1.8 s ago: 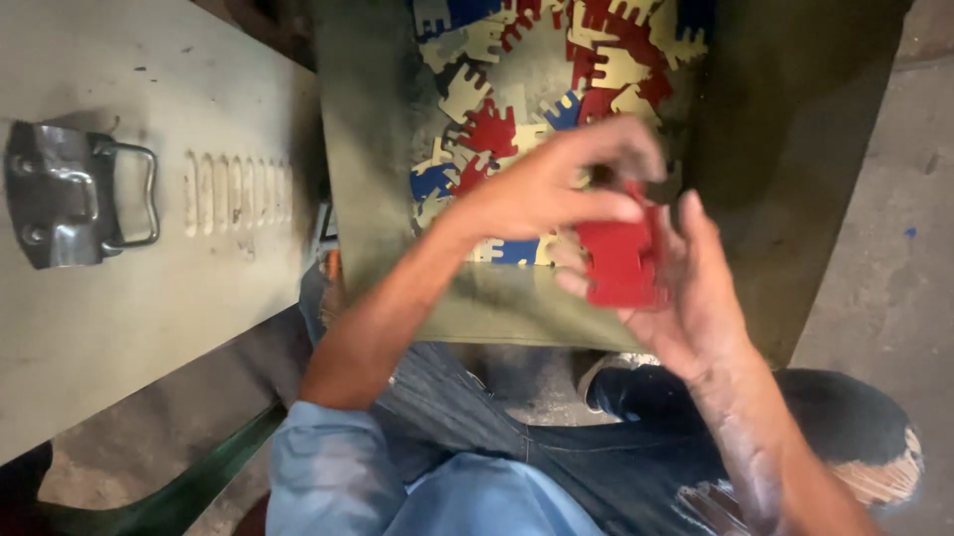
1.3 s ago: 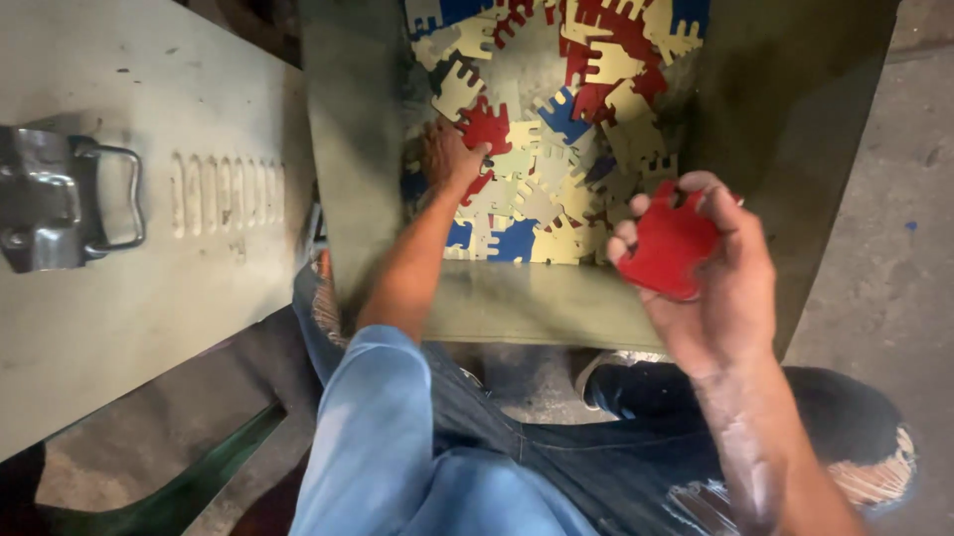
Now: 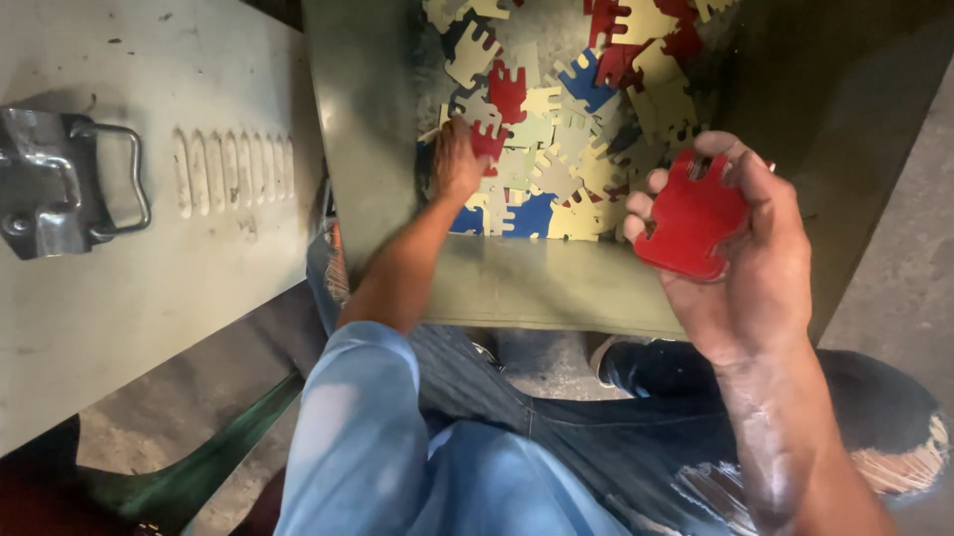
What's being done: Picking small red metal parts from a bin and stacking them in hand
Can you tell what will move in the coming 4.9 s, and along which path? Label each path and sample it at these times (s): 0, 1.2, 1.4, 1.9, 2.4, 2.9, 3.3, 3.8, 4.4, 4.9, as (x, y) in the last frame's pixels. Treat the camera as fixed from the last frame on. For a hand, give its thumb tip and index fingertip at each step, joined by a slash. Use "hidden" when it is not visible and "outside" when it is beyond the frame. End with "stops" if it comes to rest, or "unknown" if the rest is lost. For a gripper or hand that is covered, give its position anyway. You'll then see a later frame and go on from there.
stack of red notched metal plates: (692, 219) (656, 208) (666, 217) (647, 223) (696, 220) (707, 208) (718, 209) (712, 210) stops
red notched metal plate: (486, 144) (486, 144) (486, 144) (486, 144) (486, 144) (486, 144) (486, 144) (486, 144) (520, 173) (550, 174)
left hand: (494, 161)/(454, 115) (618, 203)/(634, 152) (614, 211)/(600, 192) (604, 202)/(597, 199) (539, 96)/(514, 86) (504, 82)/(485, 55) (476, 162)/(499, 143) (467, 159)/(505, 135) (498, 174)/(499, 129) (515, 144)/(515, 133)
right hand: (757, 166)/(706, 145) (654, 183)/(653, 139) (672, 184)/(677, 151) (624, 200)/(657, 162) (753, 167)/(719, 139) (752, 171)/(711, 136) (760, 173)/(724, 135) (755, 174)/(720, 136) (749, 170)/(714, 133) (735, 175)/(722, 129)

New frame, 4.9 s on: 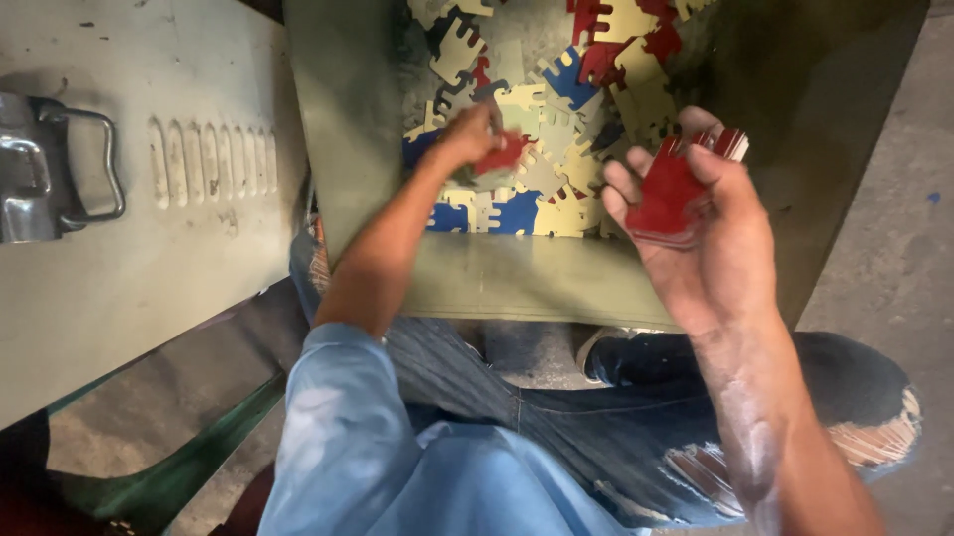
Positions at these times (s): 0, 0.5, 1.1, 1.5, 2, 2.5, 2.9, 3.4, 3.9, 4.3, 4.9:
stack of red notched metal plates: (678, 191) (675, 189) (673, 171) (659, 176) (659, 183) (692, 195) (714, 182) (739, 174) (846, 169) (815, 161) (661, 163)
red notched metal plate: (502, 153) (495, 39) (627, 155) (596, 139) hidden hidden hidden hidden hidden hidden hidden
red notched metal plate: hidden hidden (420, 136) (420, 136) (420, 136) (436, 131) (443, 126) hidden hidden hidden hidden
red notched metal plate: hidden hidden hidden hidden (573, 69) (573, 69) (573, 69) (585, 67) (590, 66) (574, 43) (550, 141)
left hand: (500, 141)/(500, 130) (484, 50)/(486, 47) (622, 139)/(627, 120) (608, 105)/(610, 93) (581, 112)/(580, 114) (446, 149)/(426, 105) (452, 118)/(434, 99) (654, 126)/(649, 133) (604, 66)/(571, 69) (551, 55)/(544, 34) (528, 111)/(538, 95)
right hand: (701, 159)/(689, 116) (690, 160)/(684, 115) (676, 145)/(703, 107) (674, 132)/(686, 106) (652, 157)/(674, 125) (758, 126)/(725, 158) (796, 137)/(754, 114) (736, 165)/(795, 92) (943, 116)/(873, 84) (907, 114)/(849, 77) (610, 154)/(633, 116)

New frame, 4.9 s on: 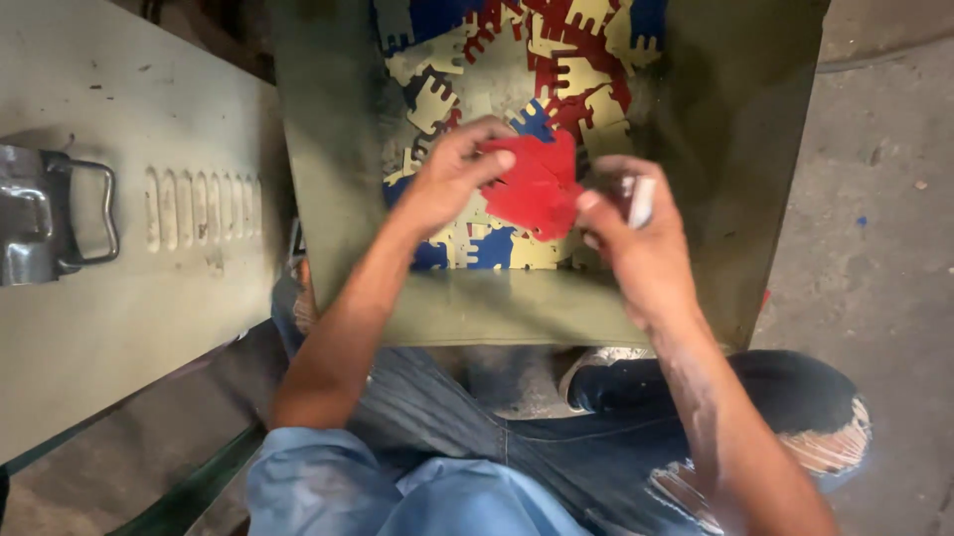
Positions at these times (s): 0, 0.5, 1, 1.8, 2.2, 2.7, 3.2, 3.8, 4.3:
stack of red notched metal plates: (632, 205) (608, 222) (563, 223) (554, 233) (543, 242) (549, 233) (591, 217) (577, 230) (573, 212)
red notched metal plate: (532, 185) (552, 187) (530, 235) (519, 202) (514, 198) (538, 211) hidden hidden hidden
left hand: (511, 157)/(520, 142) (529, 148)/(537, 155) (561, 180)/(562, 183) (517, 141)/(515, 164) (495, 130)/(501, 147) (534, 152)/(525, 166) (613, 289)/(611, 142) (589, 285)/(616, 182) (596, 261)/(601, 174)
right hand: (587, 198)/(606, 164) (582, 187)/(584, 182) (573, 182)/(557, 172) (542, 221)/(547, 185) (519, 246)/(530, 199) (536, 238)/(545, 194) (572, 217)/(587, 174) (558, 229)/(592, 183) (582, 186)/(595, 171)

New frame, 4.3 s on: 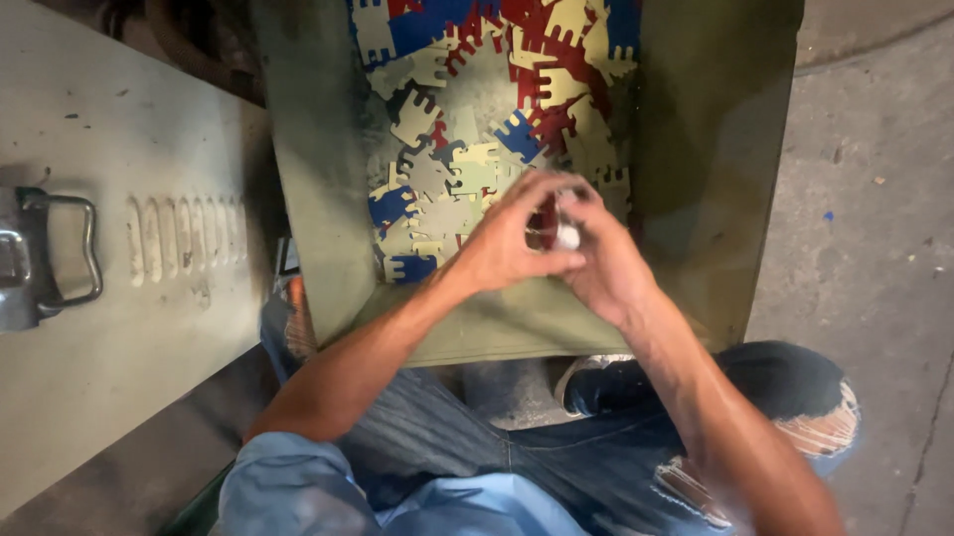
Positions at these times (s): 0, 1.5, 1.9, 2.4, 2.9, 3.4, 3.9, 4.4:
stack of red notched metal plates: (555, 220) (552, 209) (551, 212) (512, 189) (569, 176) (905, 277) (730, 285) (750, 276)
left hand: (581, 268)/(580, 182) (580, 275)/(557, 152) (535, 200)/(547, 181) (522, 180)/(510, 171) (531, 201)/(535, 177) (394, 189)/(375, 162) (408, 189)/(385, 161) (374, 205)/(355, 176)
right hand: (563, 196)/(572, 177) (555, 205)/(573, 155) (557, 210)/(563, 151) (515, 237)/(569, 148) (569, 222)/(586, 164) (862, 269)/(907, 259) (726, 284)/(749, 276) (747, 275)/(751, 263)

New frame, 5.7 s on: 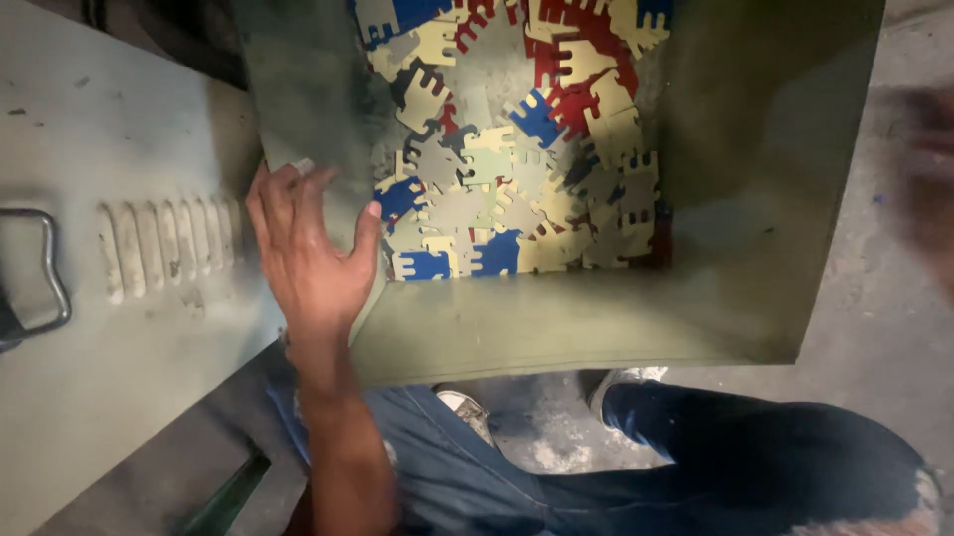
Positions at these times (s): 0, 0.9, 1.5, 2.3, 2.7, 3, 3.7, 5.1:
small bunch of red notched metal plates: hidden (584, 119) (403, 210) (392, 206) (394, 207) (395, 206) (421, 242) (405, 234)
red notched metal plate: hidden hidden hidden hidden (523, 200) (523, 200) hidden (461, 117)
left hand: (373, 210)/(339, 174) (366, 206)/(330, 167) (441, 216)/(417, 193) (410, 212)/(385, 178) (410, 211)/(392, 177) (419, 201)/(391, 169) (364, 205)/(431, 183) (394, 219)/(400, 189)
right hand: (891, 181)/(896, 117) (585, 131)/(567, 107) (443, 203)/(440, 212) (591, 90)/(587, 98) (592, 112)/(585, 106) (572, 101)/(575, 93) (424, 206)/(408, 184) (484, 103)/(452, 55)

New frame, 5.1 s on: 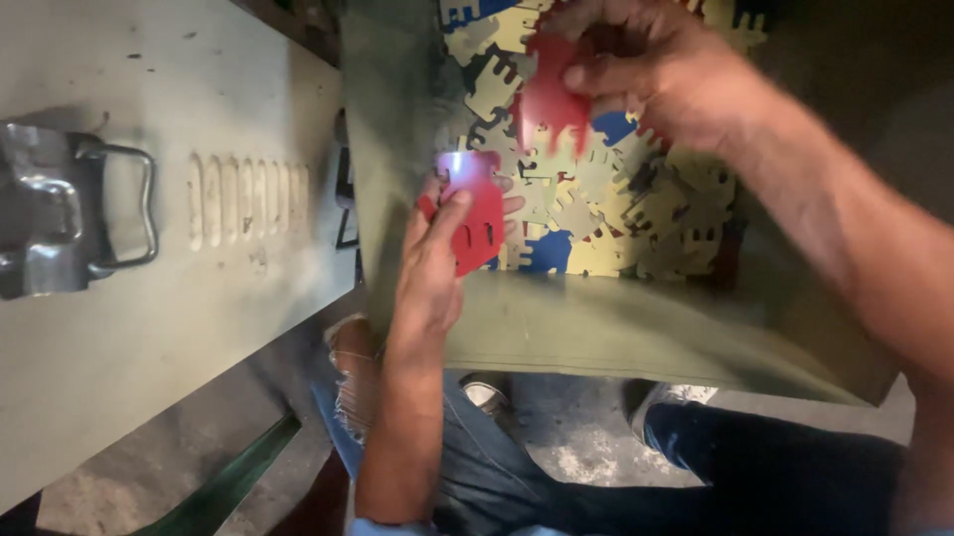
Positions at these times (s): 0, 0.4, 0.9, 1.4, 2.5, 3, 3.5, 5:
small bunch of red notched metal plates: (471, 216) (487, 233) (468, 237) (415, 209) (439, 228) (434, 223) (444, 222) (423, 217)
red notched metal plate: (553, 97) (500, 189) (501, 200) (401, 192) hidden hidden hidden hidden
red notched metal plate: hidden hidden hidden hidden (594, 94) (436, 225) hidden hidden
red notched metal plate: (684, 118) (684, 118) (684, 118) (684, 118) (684, 118) (684, 118) (628, 132) (551, 214)
left hand: (465, 199)/(471, 169) (453, 188)/(491, 183) (420, 194)/(483, 177) (431, 194)/(413, 148) (431, 184)/(442, 171) (427, 196)/(400, 149) (454, 198)/(456, 160) (386, 188)/(386, 163)
right hand: (576, 85)/(549, 32) (529, 184)/(497, 141) (531, 178)/(532, 178) (457, 229)/(458, 199) (623, 99)/(607, 61) (523, 154)/(504, 153) (637, 157)/(642, 105) (486, 198)/(488, 144)

